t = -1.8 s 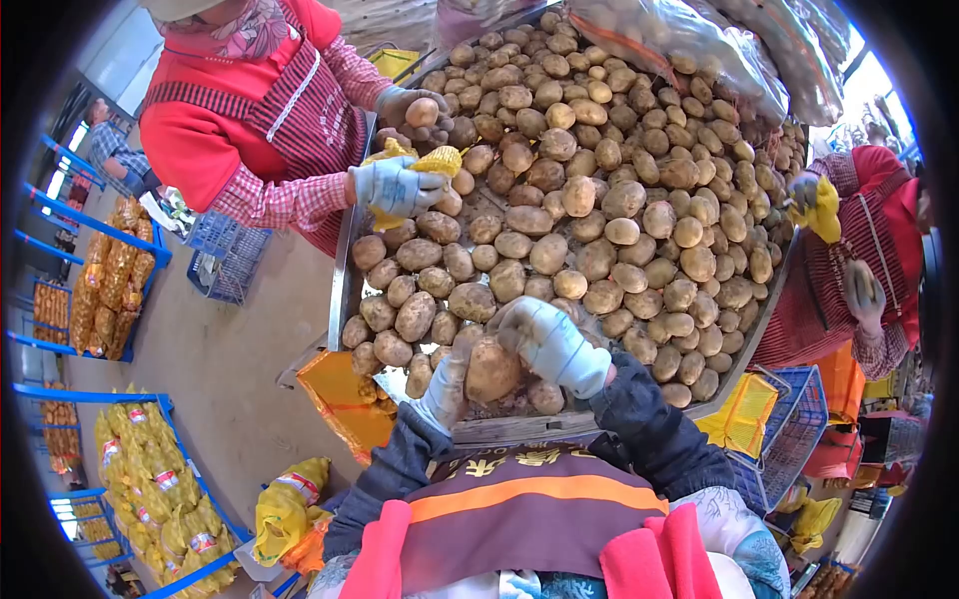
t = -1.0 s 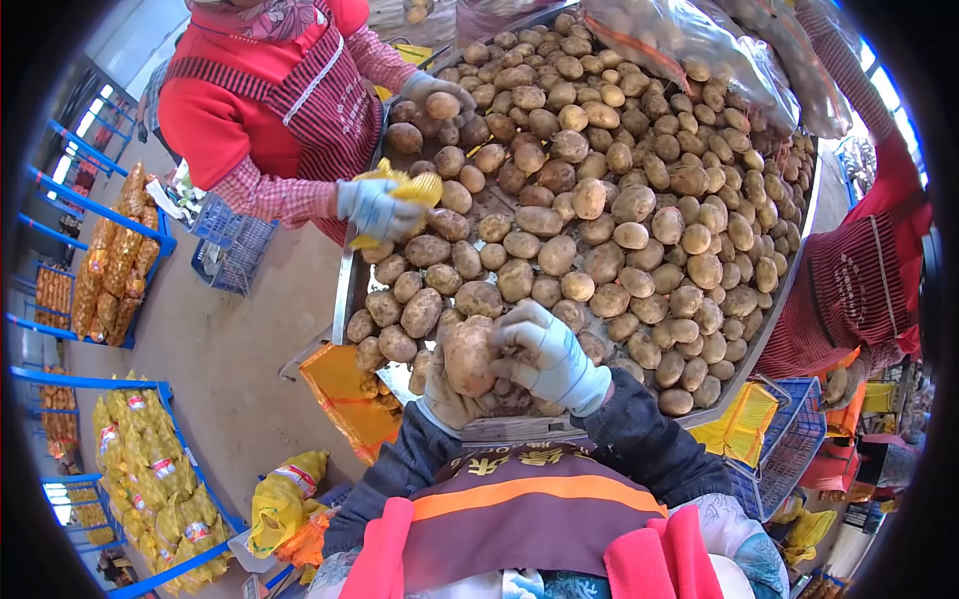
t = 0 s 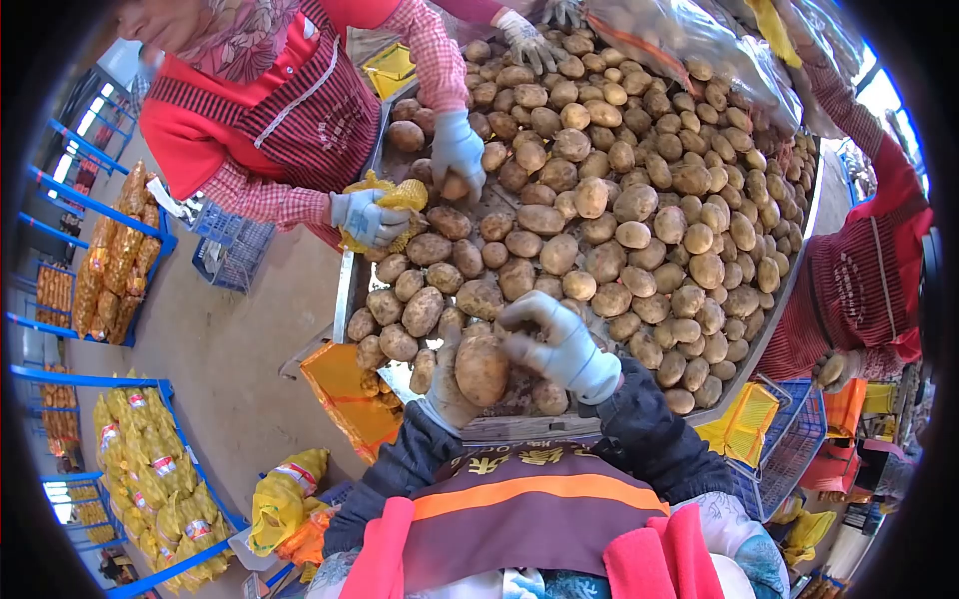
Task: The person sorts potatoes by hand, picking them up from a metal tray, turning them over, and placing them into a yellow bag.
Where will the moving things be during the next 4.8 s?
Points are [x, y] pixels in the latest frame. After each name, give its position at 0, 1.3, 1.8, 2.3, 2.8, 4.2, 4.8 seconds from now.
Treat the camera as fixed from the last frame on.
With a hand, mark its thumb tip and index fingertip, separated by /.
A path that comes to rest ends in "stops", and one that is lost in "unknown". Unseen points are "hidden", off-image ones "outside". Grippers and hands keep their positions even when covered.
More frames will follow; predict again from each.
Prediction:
large oblong potato: [481, 367] [477, 370] [477, 368] [466, 370] [473, 369] [496, 340] [506, 340]
left hand: [442, 326]/[498, 325] [465, 335]/[508, 338] [456, 331]/[500, 339] [475, 340]/[497, 349] [473, 337]/[514, 340] [526, 370]/[486, 308] [536, 377]/[490, 298]
right hand: [505, 342]/[506, 321] [496, 364]/[494, 348] [507, 337]/[507, 327] [501, 346]/[501, 331] [503, 342]/[497, 328] [517, 332]/[525, 293] [506, 376]/[508, 291]

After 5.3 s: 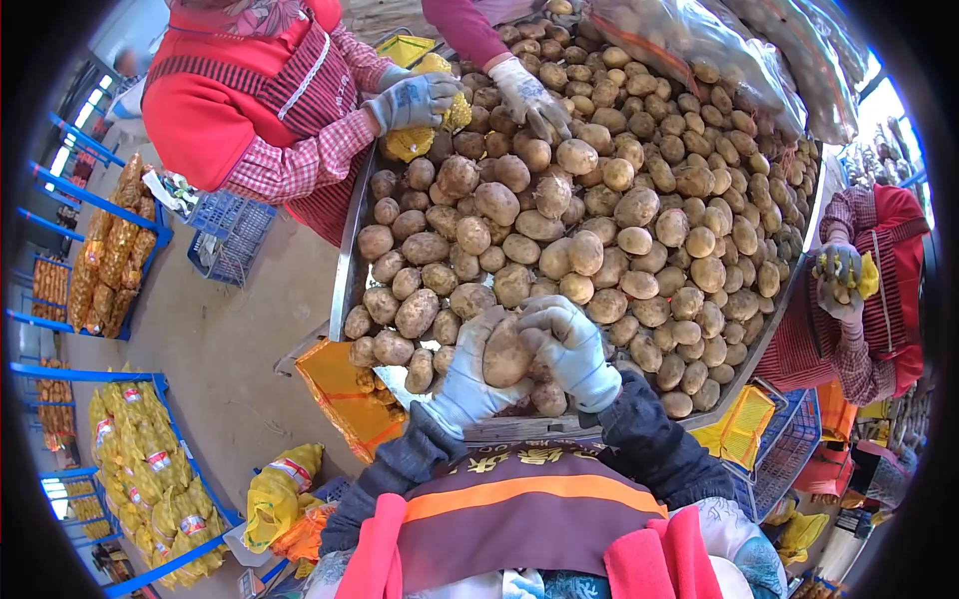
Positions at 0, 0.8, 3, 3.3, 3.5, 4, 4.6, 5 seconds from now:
large oblong potato: [506, 352] [501, 359] hidden outside [344, 538] [399, 516] [476, 467] [466, 437]
left hand: [532, 384]/[499, 312] [506, 359]/[502, 327] unknown

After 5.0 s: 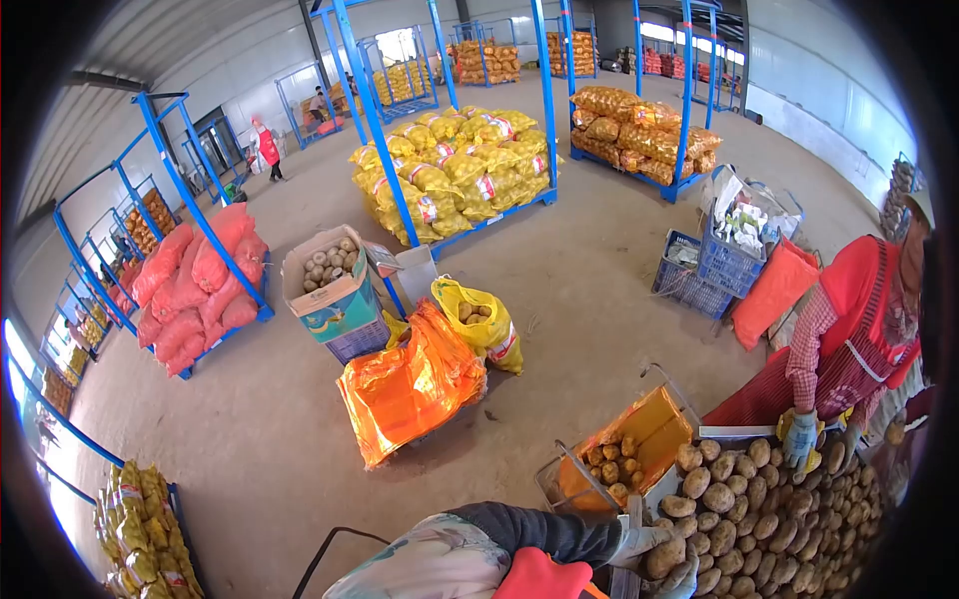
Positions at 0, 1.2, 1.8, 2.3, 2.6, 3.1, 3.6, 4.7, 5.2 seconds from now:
large oblong potato: [665, 557] [672, 536] [685, 517] [705, 516] [709, 539] [705, 584] [706, 598] outside outside
left hand: [673, 527]/[682, 540] [687, 511]/[683, 540] [694, 488]/[701, 512] [712, 477]/[717, 498] [711, 481]/[720, 505] outside/[729, 562] outside/[730, 586] [731, 588]/[728, 587] outside
right hand: [680, 563]/[685, 548] [752, 529]/[779, 518] [746, 474]/[765, 461] [694, 529]/[725, 512] [694, 553]/[726, 537] outside/[708, 581] outside outside/[707, 598] outside

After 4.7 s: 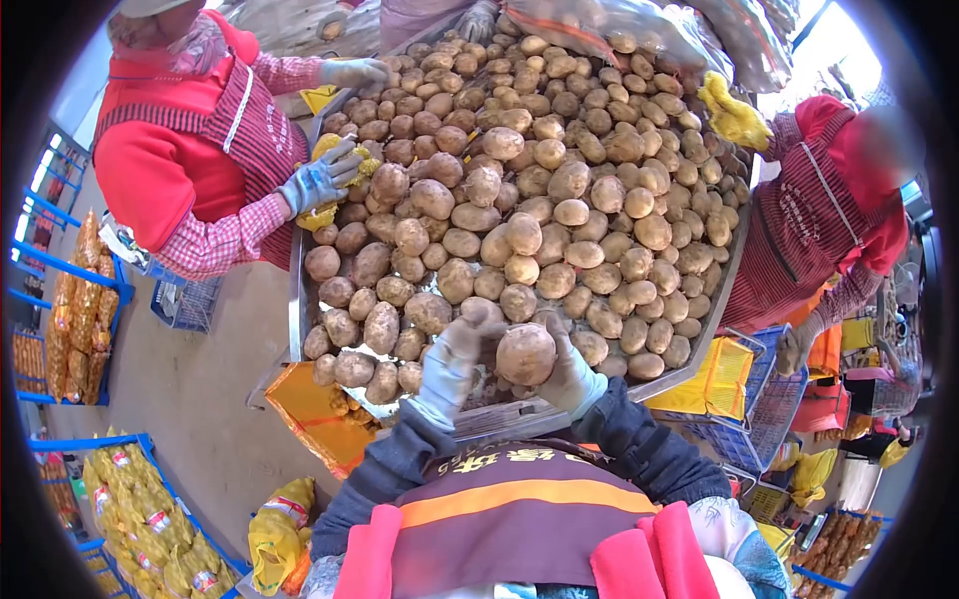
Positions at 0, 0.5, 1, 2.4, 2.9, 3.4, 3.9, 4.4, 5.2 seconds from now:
large oblong potato: [526, 355] [533, 372] [551, 373] hidden hidden hidden hidden hidden hidden
large round potato: hidden hidden hidden hidden hidden hidden [347, 386] [406, 393] [411, 371]
left hand: [482, 341]/[486, 313] [523, 337]/[527, 336] [539, 365]/[540, 349] [345, 382]/[305, 367] [389, 382]/[354, 346] [404, 393]/[377, 357] [305, 383]/[327, 361] [357, 371]/[386, 359] [430, 387]/[403, 345]
right hand: [556, 317]/[502, 333] [557, 326]/[513, 343] [574, 333]/[537, 351] [367, 301]/[349, 257] [335, 305]/[321, 276] [326, 314]/[316, 289] [353, 366]/[343, 342] [377, 344]/[374, 315] [420, 337]/[417, 342]

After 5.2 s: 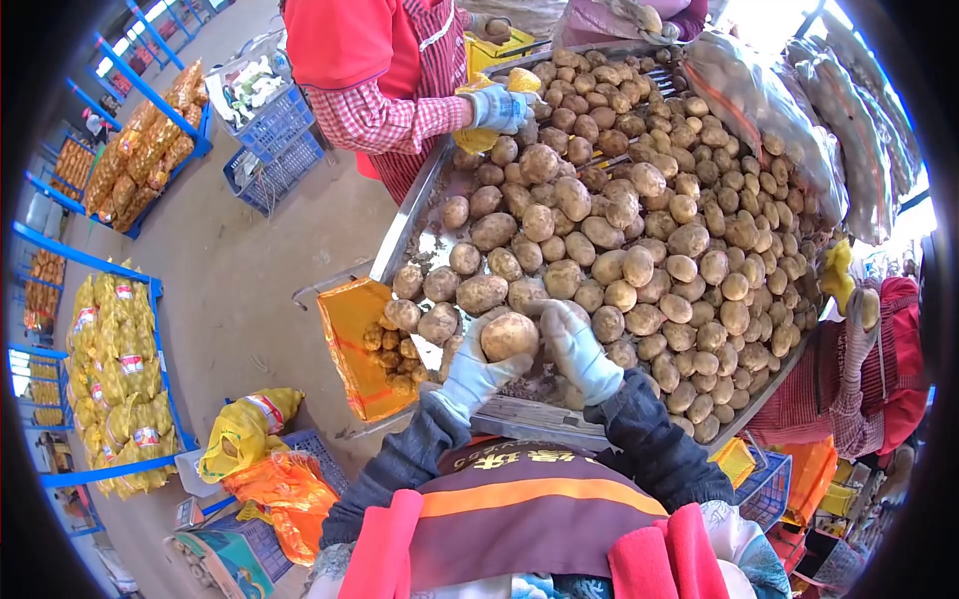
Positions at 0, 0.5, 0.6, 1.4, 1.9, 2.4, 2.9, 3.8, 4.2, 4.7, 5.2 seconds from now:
large round potato: [509, 338] [512, 346] [508, 346] [576, 351] [632, 376] [643, 379] [671, 407] hidden hidden hidden hidden
left hand: [528, 360]/[507, 311] [537, 377]/[504, 311] [536, 381]/[501, 312] [546, 352]/[533, 315] [616, 407]/[642, 358] [642, 385]/[643, 348] [615, 361]/[614, 353] [445, 361]/[445, 338] [490, 344]/[485, 302] [447, 371]/[455, 337] [515, 384]/[510, 341]
right hand: [541, 312]/[526, 316] [536, 320]/[521, 327] [526, 333]/[523, 320] [599, 351]/[567, 313] [636, 399]/[622, 336] [646, 405]/[647, 345] [681, 421]/[678, 388] [501, 371]/[506, 323] [480, 254]/[477, 229] [496, 349]/[484, 299] [510, 344]/[495, 305]

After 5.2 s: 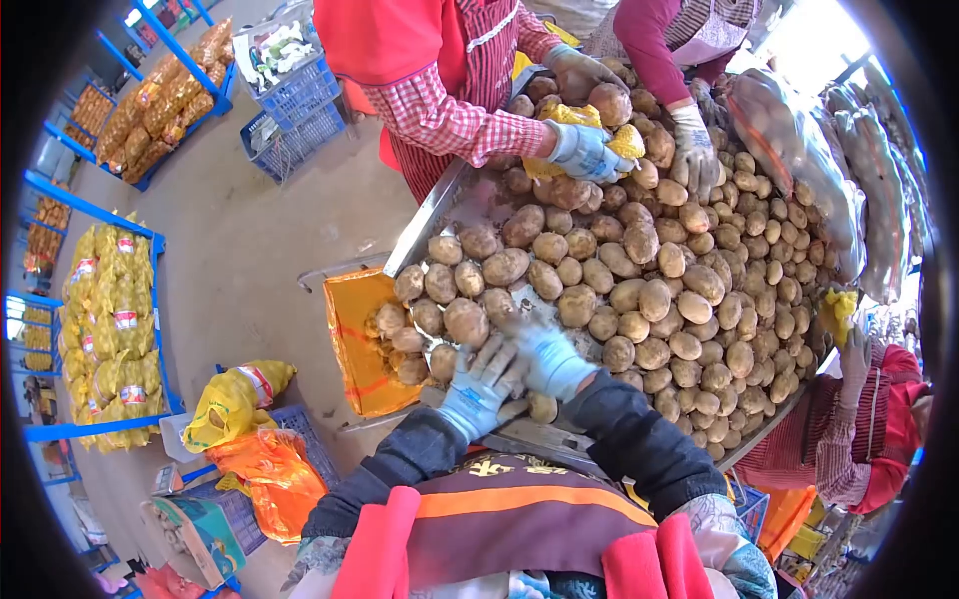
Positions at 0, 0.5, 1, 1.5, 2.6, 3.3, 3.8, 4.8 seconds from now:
round mottled potato: hidden hidden hidden [488, 335] [479, 337] [532, 369] [537, 377] [523, 381]
left hand: [519, 402]/[520, 359] [485, 372]/[475, 322] [453, 384]/[456, 333] [478, 366]/[483, 347] [487, 373]/[457, 318] [541, 399]/[530, 340] [544, 406]/[537, 349] [508, 354]/[535, 350]
right hand: [519, 360]/[509, 319] [491, 327]/[487, 286] [550, 286]/[549, 271] [522, 371]/[524, 330] [471, 315]/[477, 303] [553, 341]/[540, 339] [563, 339]/[554, 340] [535, 404]/[545, 356]

